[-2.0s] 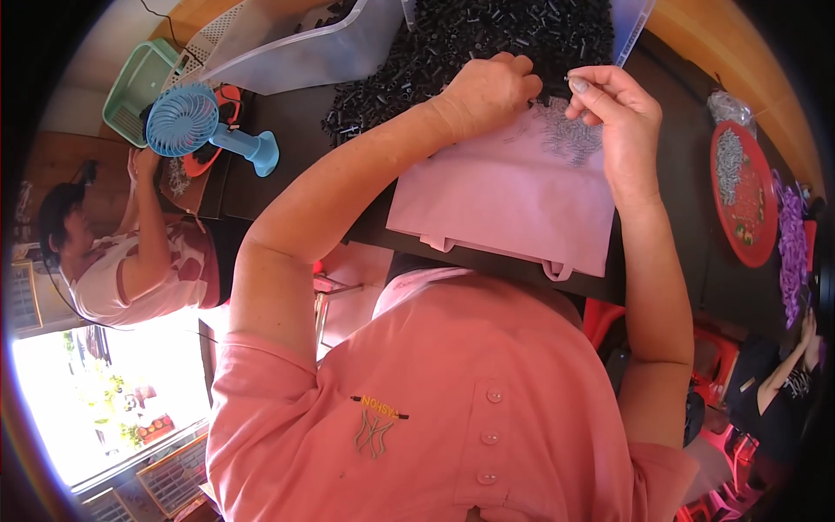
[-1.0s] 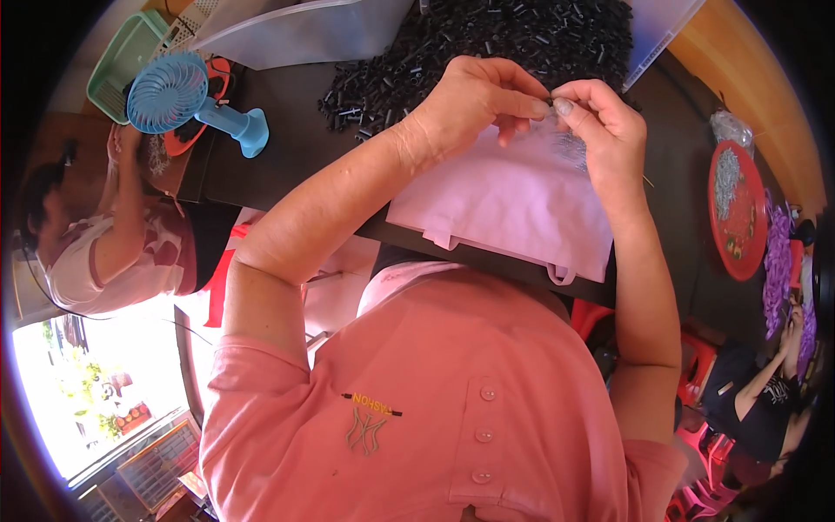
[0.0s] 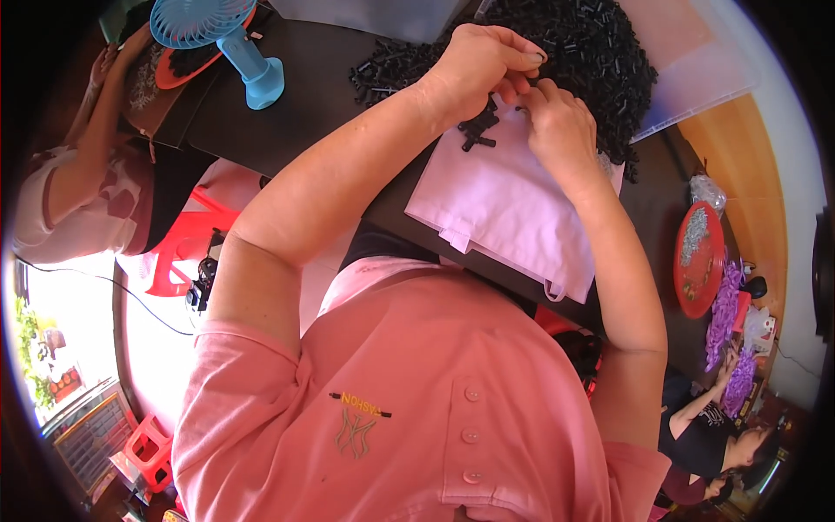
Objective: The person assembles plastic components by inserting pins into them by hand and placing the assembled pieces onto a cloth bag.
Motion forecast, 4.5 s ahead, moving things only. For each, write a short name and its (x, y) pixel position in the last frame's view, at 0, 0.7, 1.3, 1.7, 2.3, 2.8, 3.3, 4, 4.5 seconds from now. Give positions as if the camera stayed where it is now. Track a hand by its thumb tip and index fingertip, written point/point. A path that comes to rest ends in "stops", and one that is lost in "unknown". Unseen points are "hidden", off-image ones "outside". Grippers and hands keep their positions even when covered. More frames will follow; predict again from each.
small black plastic piece: (541, 59) (562, 116) (561, 124) (566, 129) stops
left hand: (538, 59)/(538, 62) (555, 121)/(556, 117) (557, 132)/(555, 129) (563, 136)/(561, 132) (563, 139)/(563, 132) (559, 135)/(558, 129) (565, 135)/(564, 131) (559, 135)/(559, 132) (560, 128)/(560, 130)
right hand: (534, 111)/(527, 104) (573, 120)/(569, 110) (573, 128)/(571, 117) (574, 124)/(572, 113) (577, 128)/(576, 121) (572, 130)/(574, 126) (577, 127)/(580, 122) (569, 130)/(573, 124) (554, 139)/(574, 123)

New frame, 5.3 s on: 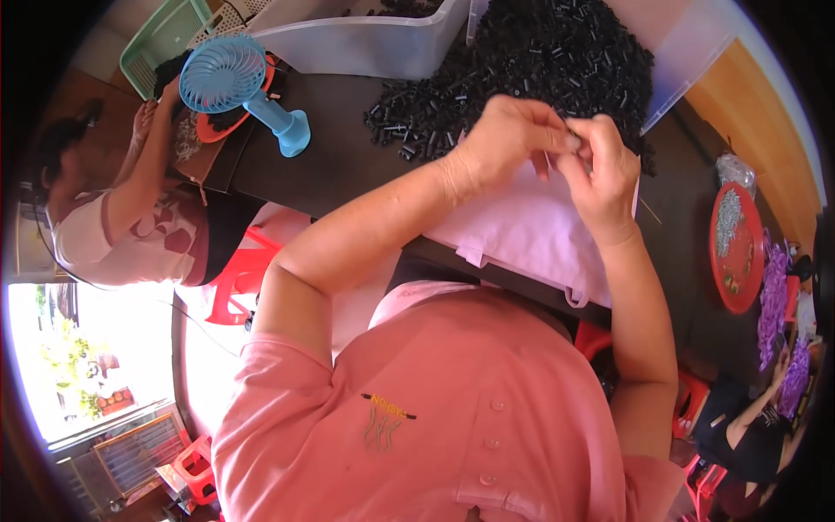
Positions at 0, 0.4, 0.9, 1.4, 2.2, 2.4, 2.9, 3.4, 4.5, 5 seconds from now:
small black plastic piece: hidden hidden hidden hidden hidden hidden (557, 137) (566, 133) (533, 91) (540, 108)
left hand: (572, 135)/(571, 141) outside (548, 167)/(546, 154) (572, 106)/(569, 118) (477, 164)/(472, 154) (503, 166)/(502, 152) (549, 143)/(547, 137) (561, 136)/(563, 132) (530, 91)/(529, 92) (534, 107)/(534, 108)
right hand: (566, 145)/(576, 130) (599, 118)/(607, 97) (582, 133)/(579, 123) (578, 126)/(573, 107) (556, 138)/(556, 129) (557, 137)/(557, 129) (568, 132)/(566, 127) (574, 132)/(574, 125) (559, 128)/(550, 120) (559, 122)/(553, 116)

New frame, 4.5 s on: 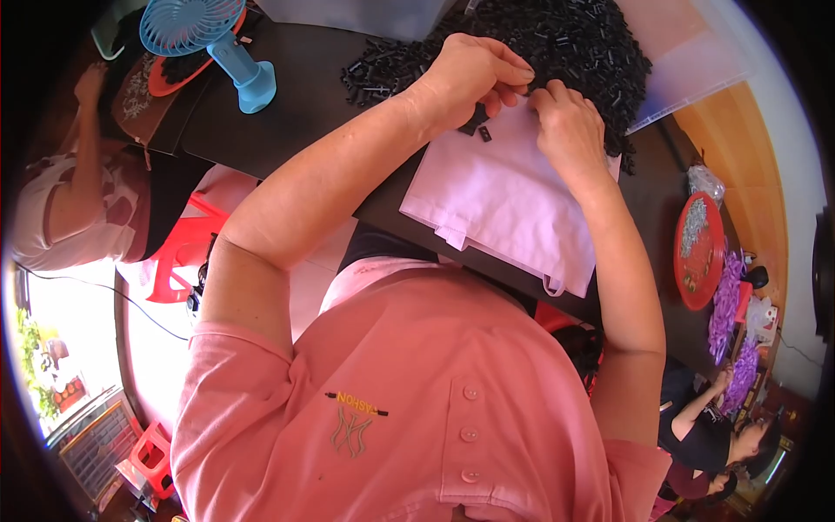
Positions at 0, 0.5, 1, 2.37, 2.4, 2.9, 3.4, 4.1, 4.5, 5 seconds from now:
small black plastic piece: (532, 76) (535, 93) (545, 104) (548, 112) (547, 111) (546, 105) (552, 114) (563, 116) hidden hidden
left hand: (529, 75)/(526, 76) (530, 91)/(528, 93) (535, 110)/(536, 108) (543, 113)/(541, 114) (544, 113)/(541, 115) (541, 108)/(538, 110) (543, 109)/(544, 114) (559, 110)/(554, 122) outside (535, 143)/(538, 135)
right hand: (545, 115)/(537, 106) (549, 110)/(543, 103) (561, 106)/(553, 97) (553, 110)/(552, 105) (554, 109)/(552, 106) (551, 107)/(555, 105) (539, 121)/(554, 109) (540, 118)/(563, 109) (601, 92)/(611, 80) (593, 126)/(596, 120)

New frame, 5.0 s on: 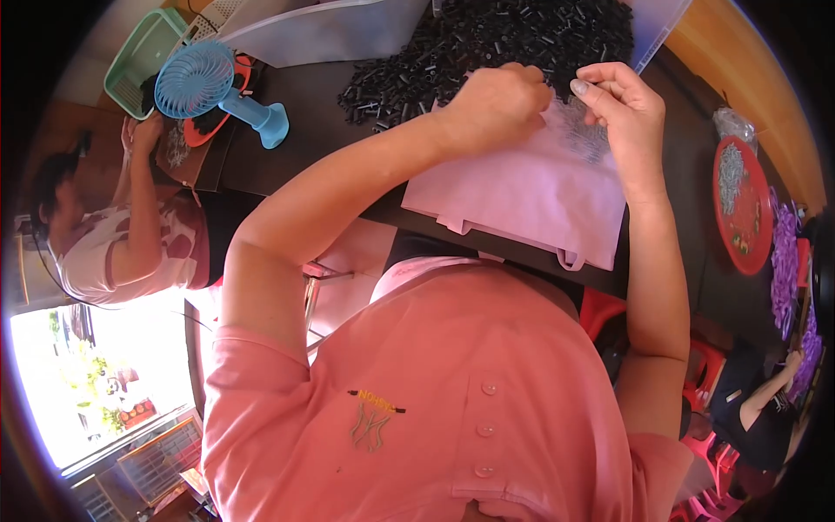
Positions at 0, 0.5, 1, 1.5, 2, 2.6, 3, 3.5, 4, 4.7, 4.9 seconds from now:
small black plastic piece: hidden hidden hidden hidden hidden (555, 98) (545, 100) (542, 97) (536, 109) stops
left hand: (531, 119)/(532, 110) (531, 106)/(536, 102) (540, 88)/(544, 80) (460, 90)/(463, 81) (475, 101)/(479, 93) (548, 101)/(548, 96) (540, 105)/(541, 94) (537, 96)/(542, 86) (535, 112)/(564, 78) (542, 124)/(576, 90) (539, 116)/(572, 79)
right hand: (575, 85)/(579, 78) (582, 91)/(584, 85) (554, 99)/(547, 88) (567, 95)/(563, 92) (557, 102)/(556, 99) (566, 91)/(565, 83) (557, 99)/(559, 92) (554, 98)/(551, 95) (551, 107)/(550, 107) (549, 113)/(553, 110) (544, 107)/(549, 106)

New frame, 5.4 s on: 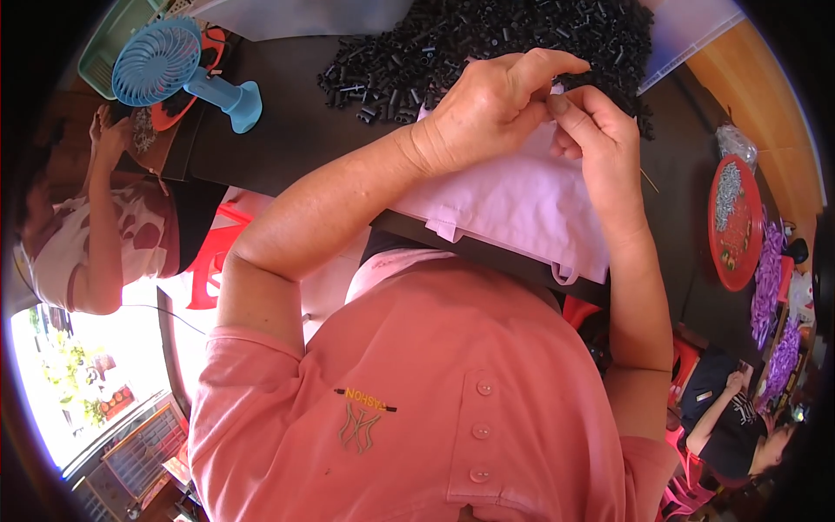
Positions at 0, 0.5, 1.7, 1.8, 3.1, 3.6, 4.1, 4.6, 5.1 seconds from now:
small black plastic piece: (548, 104) (546, 108) outside outside (528, 59) (537, 69) (540, 72) (542, 74) (536, 79)
small black plastic piece: hidden hidden (517, 56) (521, 58) (549, 68) (544, 64) hidden hidden hidden
left hand: (539, 103)/(583, 67) (551, 117)/(581, 88) (475, 0)/(478, 0) (475, 1)/(478, 1) (519, 59)/(520, 57) (533, 76)/(533, 72) (537, 82)/(535, 76) (534, 86)/(535, 80) (531, 87)/(531, 78)
right hand: (554, 98)/(552, 115) (560, 104)/(552, 116) (529, 60)/(520, 49) (531, 64)/(523, 53) (557, 66)/(543, 58) (551, 63)/(539, 51) (550, 67)/(546, 61) (544, 73)/(548, 72) (547, 80)/(549, 71)

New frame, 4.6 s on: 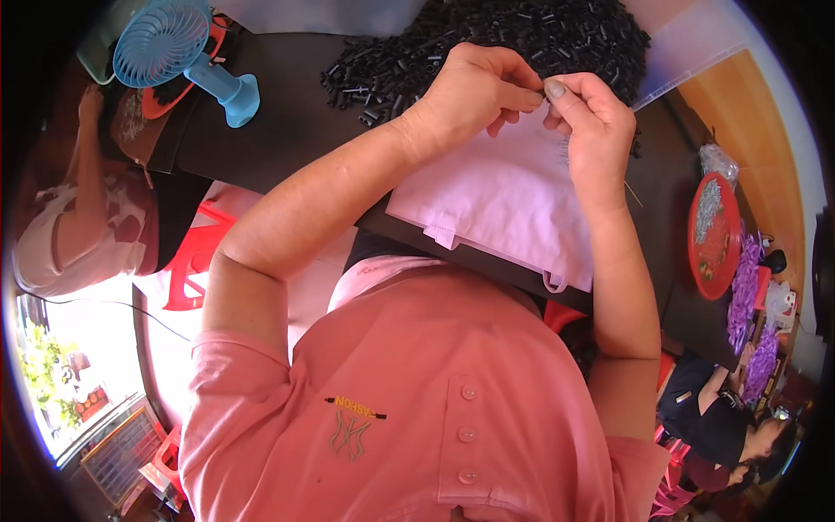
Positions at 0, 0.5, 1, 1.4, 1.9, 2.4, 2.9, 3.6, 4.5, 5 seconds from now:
small black plastic piece: (544, 91) (538, 96) (542, 99) (550, 109) hidden hidden hidden hidden hidden hidden
left hand: (536, 102)/(537, 96) (533, 102)/(533, 94) (531, 96)/(531, 95) (536, 84)/(540, 101) outside (537, 88)/(540, 81) (529, 124)/(537, 118) (584, 90)/(585, 104) (553, 122)/(553, 121) (539, 106)/(542, 105)
right hand: (547, 90)/(550, 90) (549, 97)/(552, 89) (529, 112)/(542, 92) (540, 116)/(559, 105) (571, 83)/(597, 61) (645, 82)/(643, 71) (608, 108)/(608, 103) (602, 108)/(603, 93) (569, 119)/(570, 112) (557, 127)/(556, 111)

